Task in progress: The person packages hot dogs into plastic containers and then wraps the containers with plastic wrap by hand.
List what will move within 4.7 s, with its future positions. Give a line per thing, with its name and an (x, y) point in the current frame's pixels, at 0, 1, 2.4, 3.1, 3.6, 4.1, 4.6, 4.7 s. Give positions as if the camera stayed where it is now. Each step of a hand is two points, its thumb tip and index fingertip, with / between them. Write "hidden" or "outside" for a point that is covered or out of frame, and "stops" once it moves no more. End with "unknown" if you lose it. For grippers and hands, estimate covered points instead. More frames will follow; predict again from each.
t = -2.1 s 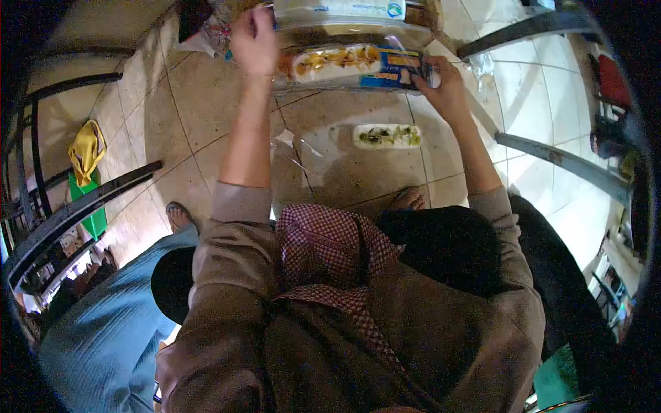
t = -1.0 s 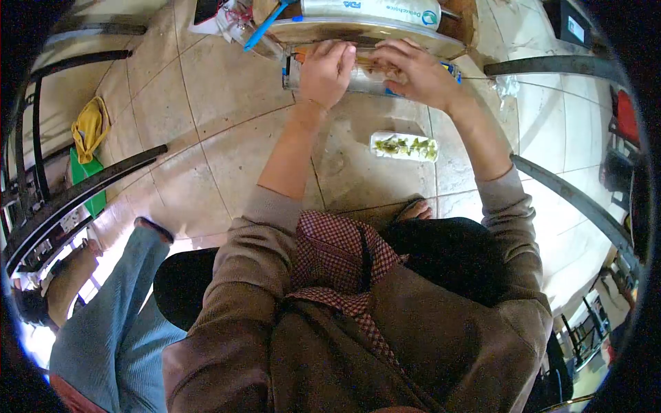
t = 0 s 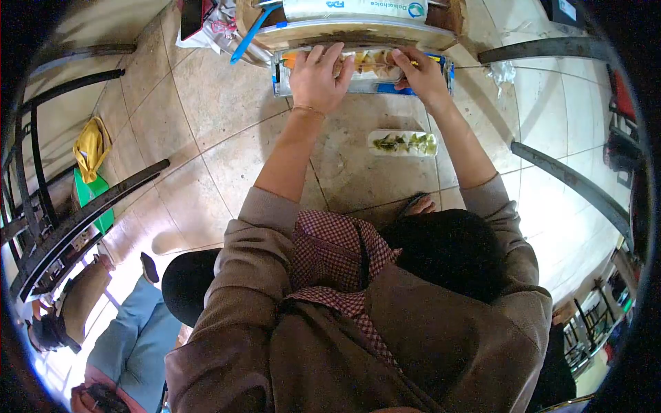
hot dog container with orange topping: (364, 65) (366, 65) (351, 18) hidden hidden hidden hidden hidden
clear plastic lid: (359, 63) (363, 61) outside hidden hidden hidden hidden hidden
left hand: (350, 59)/(342, 46) (352, 55)/(336, 54) (294, 8)/outside unknown
right hand: (392, 51)/(389, 53) (388, 39)/(387, 58) (383, 55)/outside unknown

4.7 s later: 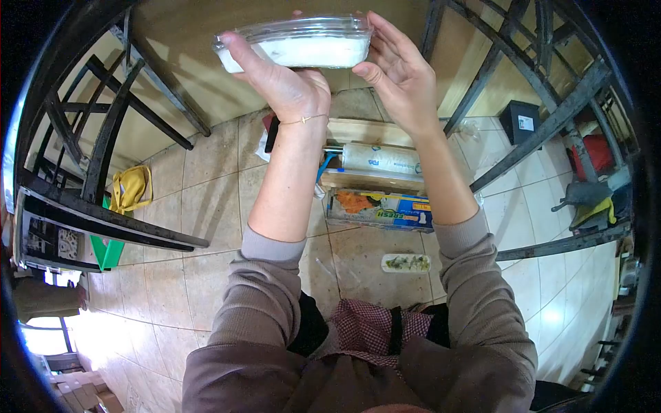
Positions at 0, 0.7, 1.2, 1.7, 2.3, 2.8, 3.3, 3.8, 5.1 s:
hot dog container with orange topping: (296, 50) (328, 70) (324, 79) (325, 82) (327, 93) (337, 88) (332, 94) (329, 95) (395, 57)
clear plastic lid: (295, 28) (328, 47) (324, 54) (324, 58) (326, 64) (335, 58) (332, 62) (329, 62) (394, 36)
left hand: (221, 43)/(245, 20) (277, 31)/(314, 25) (266, 36)/(303, 28) (287, 36)/(313, 33) (288, 41)/(328, 36) (294, 35)/(328, 30) (292, 35)/(323, 29) (290, 36)/(324, 32) (323, 43)/(327, 22)
right hand: (349, 70)/(370, 13) (335, 110)/(338, 27) (328, 114)/(336, 44) (320, 118)/(336, 52) (325, 133)/(329, 55) (333, 126)/(337, 46) (329, 132)/(331, 60) (328, 132)/(329, 62) (448, 40)/(448, 27)

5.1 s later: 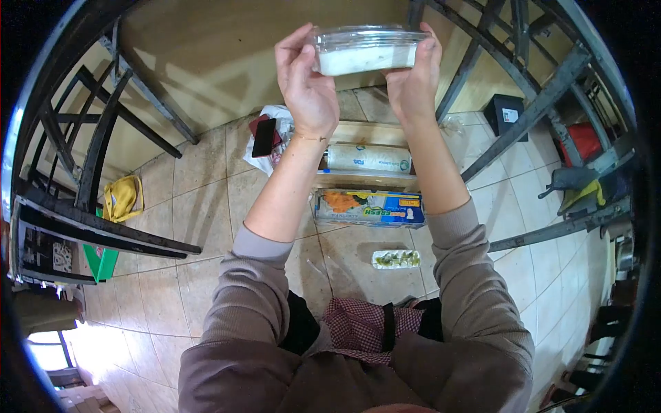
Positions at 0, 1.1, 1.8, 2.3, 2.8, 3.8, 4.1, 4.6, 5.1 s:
hot dog container with orange topping: (367, 56) (405, 161) (393, 204) (405, 204) stops
clear plastic lid: (367, 36) (402, 150) (393, 198) (420, 158) (421, 173) (427, 190) (417, 178) (401, 199) (396, 203)
left hand: (299, 47)/(302, 27) (387, 179)/(385, 144) (379, 218)/(380, 190) (418, 185)/(419, 155) (412, 176)/(417, 148) (418, 176)/(421, 158) (412, 197)/(417, 178) (397, 211)/(401, 181) (388, 217)/(392, 187)
right hand: (420, 36)/(421, 24) (415, 146)/(420, 130) (397, 221)/(409, 187) (432, 170)/(448, 129) (439, 151)/(444, 132) (448, 151)/(447, 145) (440, 150)/(437, 136) (415, 200)/(418, 184) (408, 209)/(409, 193)

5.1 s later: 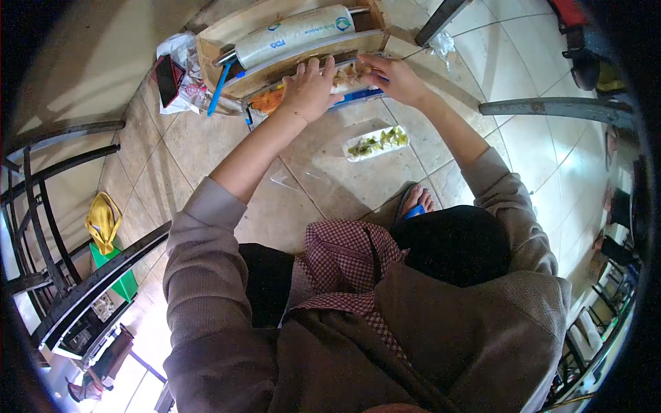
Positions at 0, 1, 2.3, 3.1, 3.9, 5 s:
hot dog container with orange topping: (347, 78) (313, 87) (321, 90) (303, 110) (223, 148) (220, 141)
hot dog container with green topping: (377, 144) (377, 144) (377, 144) (369, 145) (368, 146) (305, 93)
clear plastic lid: (345, 75) (319, 83) (324, 84) (308, 104) (224, 145) (220, 139)
clear plastic lid: (299, 180) (299, 180) (299, 180) (299, 180) (299, 180) (305, 122)
left hand: (340, 98)/(330, 58) (296, 87)/(297, 93) (314, 112)/(299, 61) (299, 121)/(317, 81) (238, 161)/(213, 136) (277, 180)/(284, 150)
right hand: (367, 79)/(360, 57) (350, 92)/(350, 60) (376, 86)/(384, 53) (389, 154)/(373, 125) (388, 152)/(376, 129) (339, 98)/(323, 71)

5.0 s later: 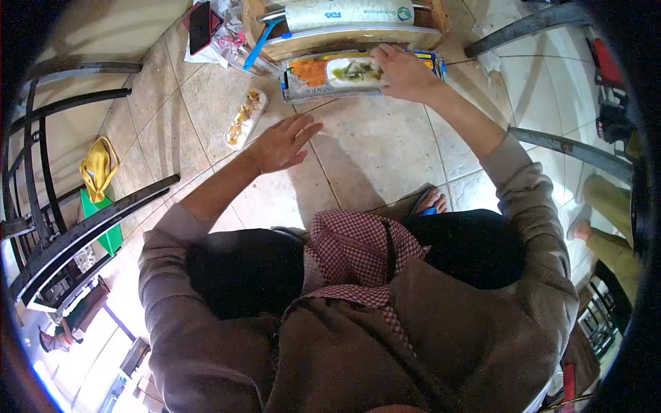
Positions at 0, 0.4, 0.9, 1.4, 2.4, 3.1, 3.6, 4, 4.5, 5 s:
hot dog container with green topping: (362, 71) (376, 62) (376, 62) (376, 62) (376, 62) (376, 62) (368, 66) stops
clear plastic lid: (344, 100) (357, 72) (363, 65) (368, 64) (372, 63) (372, 63) (364, 63) stops
left hand: (302, 154)/(318, 124) (329, 88)/(336, 48) (340, 82)/(339, 42) (361, 79)/(353, 42) (366, 78)/(362, 43) (367, 82)/(359, 43) (339, 89)/(332, 48) (337, 86)/(336, 45) (340, 83)/(331, 46) (323, 68)/(324, 66)
right hand: (385, 86)/(376, 54) (392, 63)/(379, 24) (393, 55)/(393, 46) (402, 58)/(410, 51) (398, 56)/(397, 58) (401, 51)/(398, 57) (395, 83)/(395, 45) (397, 85)/(397, 47) (405, 77)/(406, 49) (412, 63)/(403, 61)

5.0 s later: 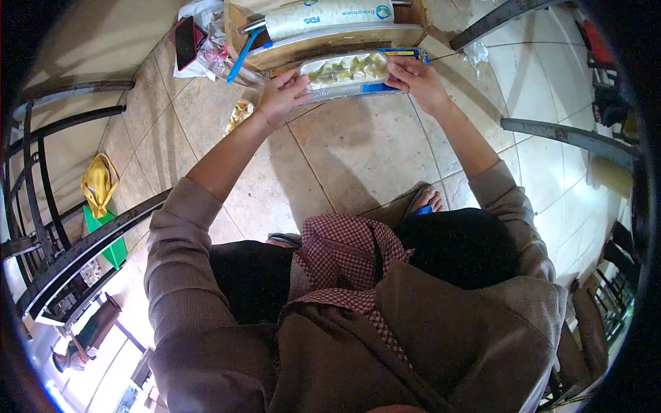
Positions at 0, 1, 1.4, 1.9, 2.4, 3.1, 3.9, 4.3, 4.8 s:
hot dog container with green topping: (344, 72) (348, 69) (328, 93) (262, 159) (257, 145) (235, 162) stops
clear plastic lid: (344, 69) (347, 64) (326, 87) (261, 156) (256, 142) (234, 160) stops
left hand: (304, 74)/(306, 72) (326, 94)/(326, 50) (314, 131)/(317, 80) (262, 182)/(245, 157) (267, 167)/(241, 146) (226, 147)/(211, 135) unknown
right hand: (392, 61)/(384, 60) (377, 80)/(373, 40) (353, 105)/(351, 52) (345, 159)/(333, 102) (368, 147)/(355, 103) (390, 41)/(391, 37) unknown

